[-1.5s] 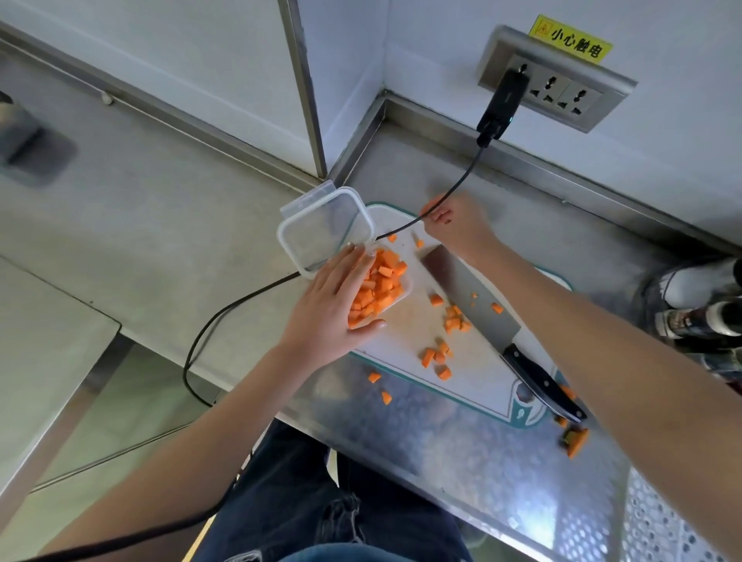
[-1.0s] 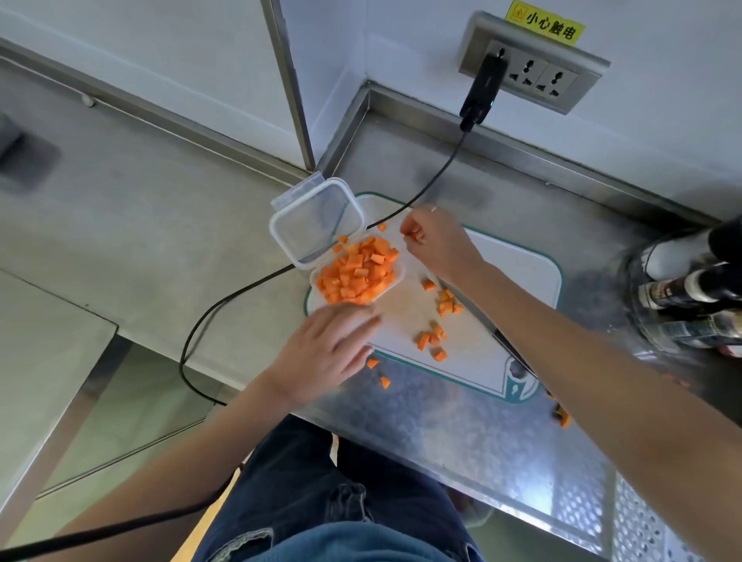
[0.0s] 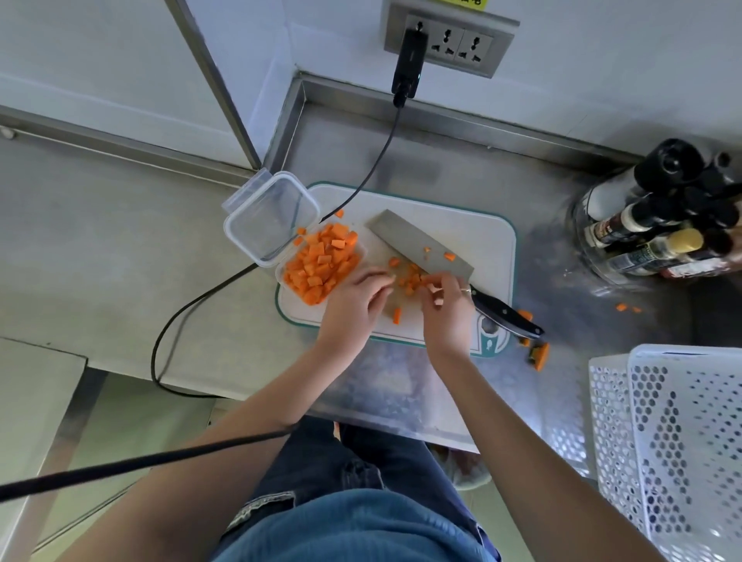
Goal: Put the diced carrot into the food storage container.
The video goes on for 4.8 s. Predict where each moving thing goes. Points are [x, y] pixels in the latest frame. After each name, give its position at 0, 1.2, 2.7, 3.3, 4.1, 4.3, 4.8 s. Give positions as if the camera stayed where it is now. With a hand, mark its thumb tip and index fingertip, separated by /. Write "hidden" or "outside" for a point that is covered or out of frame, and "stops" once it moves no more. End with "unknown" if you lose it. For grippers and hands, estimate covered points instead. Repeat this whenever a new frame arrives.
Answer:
clear plastic food container with hinged lid: [321, 263] [321, 263] [321, 263] [321, 263] [323, 261] [313, 260] [296, 263]
cleaver with black handle: [450, 271] [449, 268] [325, 256] [393, 272] [418, 291] [413, 288] [423, 292]
small pile of diced carrot: [409, 282] [423, 286] [353, 252] [340, 250] hidden hidden hidden
left hand: [385, 288]/[390, 277] [409, 255]/[389, 221] [328, 231]/[330, 210] [331, 240]/[339, 211] [328, 233]/[345, 215] [301, 248]/[315, 231] [330, 314]/[305, 244]
right hand: [427, 290]/[424, 285] [450, 299]/[448, 292] [338, 273]/[326, 295] [412, 288]/[397, 312] [435, 284]/[436, 312] [440, 270]/[443, 295] [321, 247]/[348, 219]

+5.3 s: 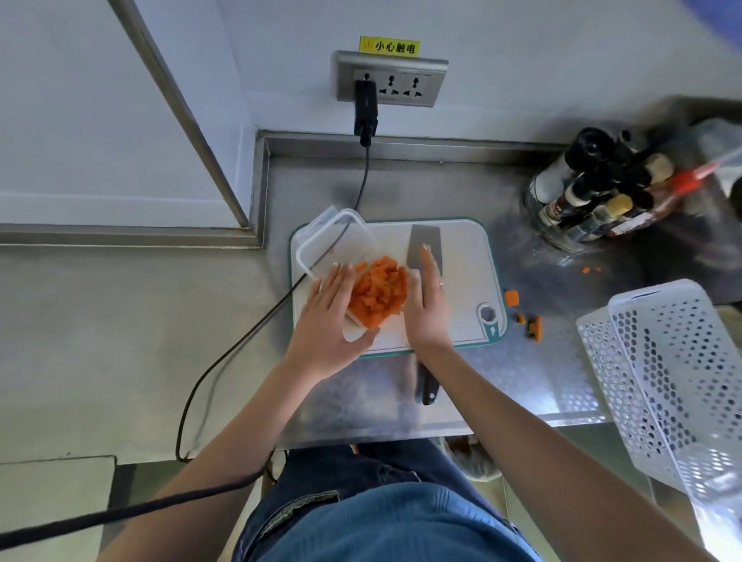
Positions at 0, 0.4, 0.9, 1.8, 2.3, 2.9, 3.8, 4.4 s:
handful of diced carrot: hidden hidden hidden [363, 275] [368, 266] [374, 255] [357, 255] [363, 257]
left hand: [379, 324]/[352, 262] [361, 303]/[321, 266] [355, 317]/[326, 274] [348, 301]/[347, 266] [363, 266]/[350, 244] [369, 237]/[384, 246] [375, 251]/[367, 240] [362, 251]/[373, 247]
right hand: [413, 269]/[423, 246] [379, 299]/[410, 274] [367, 290]/[400, 264] [357, 269]/[360, 273] [365, 270]/[364, 277] [396, 230]/[364, 254] [367, 204]/[341, 223] [384, 237]/[363, 222]

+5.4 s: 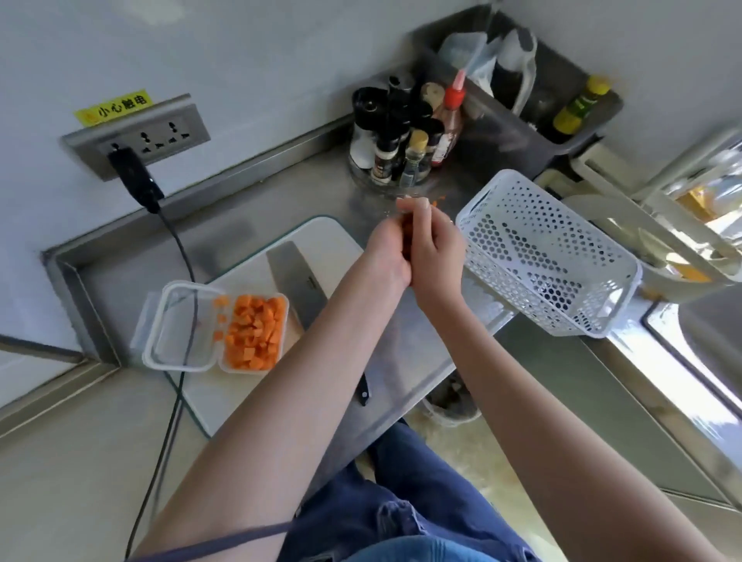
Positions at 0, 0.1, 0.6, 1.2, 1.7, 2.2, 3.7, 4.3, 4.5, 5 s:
handful of diced carrot: [408, 232] [454, 227] [522, 246] [516, 243] [504, 249] stops
handful of diced carrot: hidden hidden hidden hidden hidden hidden [244, 327] [240, 273] [271, 259] [528, 217]
left hand: [411, 212]/[430, 216] [455, 208]/[476, 213] [495, 218]/[531, 230] [503, 220]/[529, 227] [382, 215]/[387, 219] [339, 275]/[350, 252] [214, 326]/[216, 306] [215, 268]/[236, 259] [266, 234]/[278, 228] [512, 210]/[541, 217]
right hand: [420, 203]/[395, 206] [481, 196]/[447, 199] [549, 228]/[516, 217] [537, 231]/[509, 225] [474, 253]/[457, 249] [390, 270]/[375, 254] [238, 320]/[253, 320] [223, 264]/[217, 271] [258, 223]/[262, 249] [541, 211]/[518, 210]

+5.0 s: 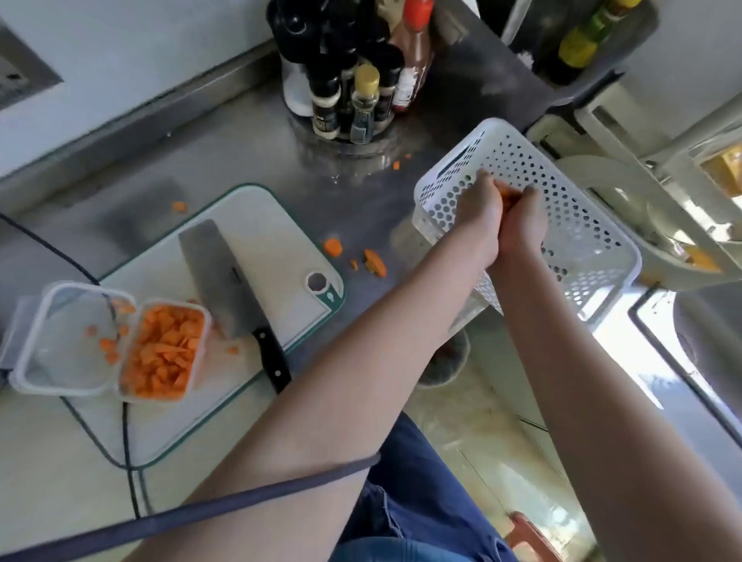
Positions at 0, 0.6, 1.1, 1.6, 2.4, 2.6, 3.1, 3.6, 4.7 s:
clear plastic food container with hinged lid: [163, 351] [163, 351] [163, 351] [153, 367] [134, 383] [119, 401] [121, 390] [90, 424] [90, 424]
cleaver with black handle: [238, 307] [238, 307] [238, 307] [238, 307] [238, 307] [238, 307] [238, 307] [246, 310] [298, 303]
handful of diced carrot: [506, 197] [491, 218] [480, 234] stops
left hand: [487, 186]/[521, 201] [404, 192]/[422, 179] [100, 383]/[61, 371] [118, 363]/[97, 337] [167, 399]/[78, 380] [140, 407]/[66, 391] [141, 381]/[73, 376] [215, 372]/[203, 339] [205, 391]/[168, 361]
right hand: [525, 186]/[493, 188] [469, 178]/[446, 174] [150, 351]/[128, 315] [123, 334]/[119, 321] [179, 214]/[168, 215] [143, 272]/[123, 273] [119, 336]/[106, 338] [259, 372]/[274, 330] [315, 335]/[328, 336]

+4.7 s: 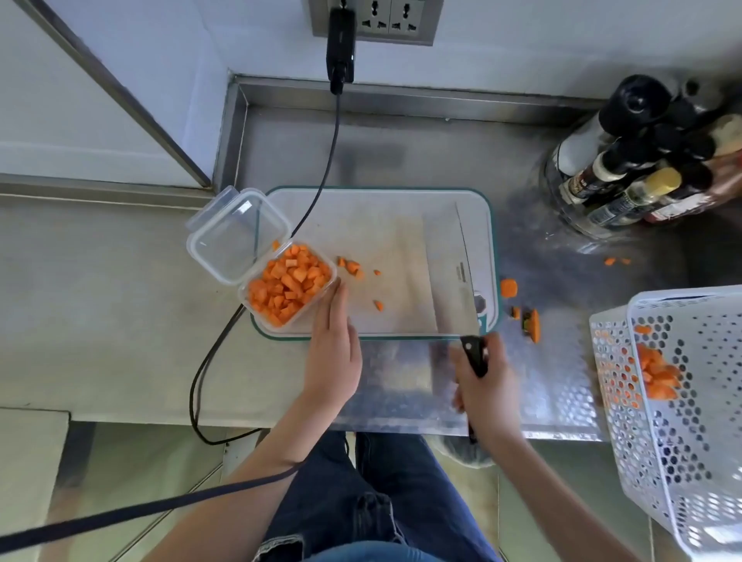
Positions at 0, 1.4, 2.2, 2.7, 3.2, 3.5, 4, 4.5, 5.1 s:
clear plastic food container with hinged lid: [289, 285] [289, 285] [283, 284] [287, 291] [290, 297] [287, 300] [301, 275] [314, 284] [317, 285]
cleaver with black handle: [458, 311] [343, 306] [435, 279] stops
left hand: [347, 319]/[343, 279] [333, 276]/[338, 250] [191, 265]/[206, 265] [247, 264]/[245, 262] [235, 265]/[252, 270] [242, 263]/[257, 274] [281, 265]/[285, 223] [315, 296]/[297, 245] [300, 355]/[309, 262]
right hand: [455, 345]/[466, 355] [327, 351]/[333, 366] [438, 301]/[449, 327] [330, 215]/[322, 217] [282, 258]/[291, 252] [281, 269]/[292, 255] [360, 256]/[339, 237] [327, 280]/[325, 238] [332, 323]/[323, 247]

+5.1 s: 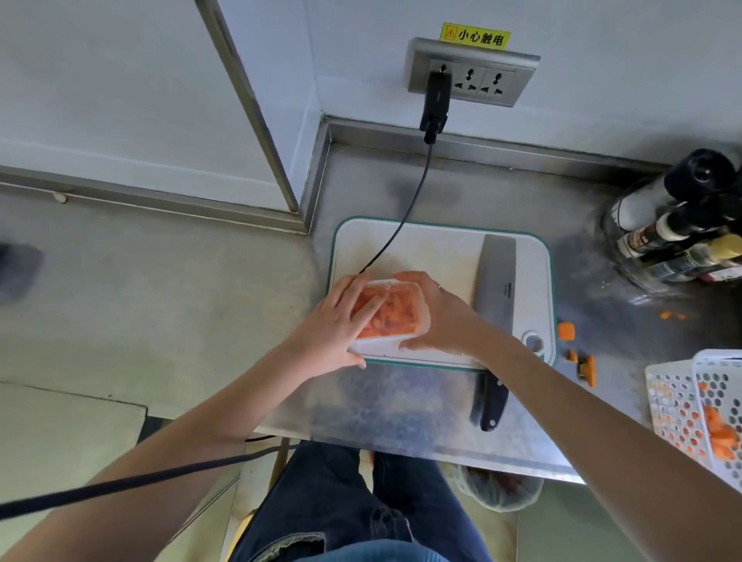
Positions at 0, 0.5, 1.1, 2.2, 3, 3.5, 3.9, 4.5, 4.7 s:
clear plastic food container with hinged lid: [388, 311] [409, 322] [424, 314] [506, 322] [478, 217] [471, 189] stops
cleaver with black handle: [495, 315] [495, 315] [495, 315] [495, 315] [495, 315] [495, 315] [495, 315] [485, 381] [493, 382]
white cutting board with green rim: [441, 293] [441, 293] [441, 293] [441, 293] [441, 293] [441, 293] [434, 324] [428, 349] [427, 350]
left hand: [362, 374]/[381, 287] [395, 353]/[389, 281] [432, 297]/[406, 252] [521, 348]/[506, 256] [468, 257]/[447, 178] [444, 219]/[416, 167] [407, 269]/[395, 234] [372, 333]/[359, 298] [371, 333]/[356, 297]
right hand: [399, 348]/[397, 275] [428, 310]/[421, 282] [439, 300]/[447, 286] [529, 303]/[529, 267] [488, 264]/[488, 187] [501, 208]/[515, 163] [532, 282]/[530, 249] [470, 425]/[494, 438] [475, 424]/[494, 438]

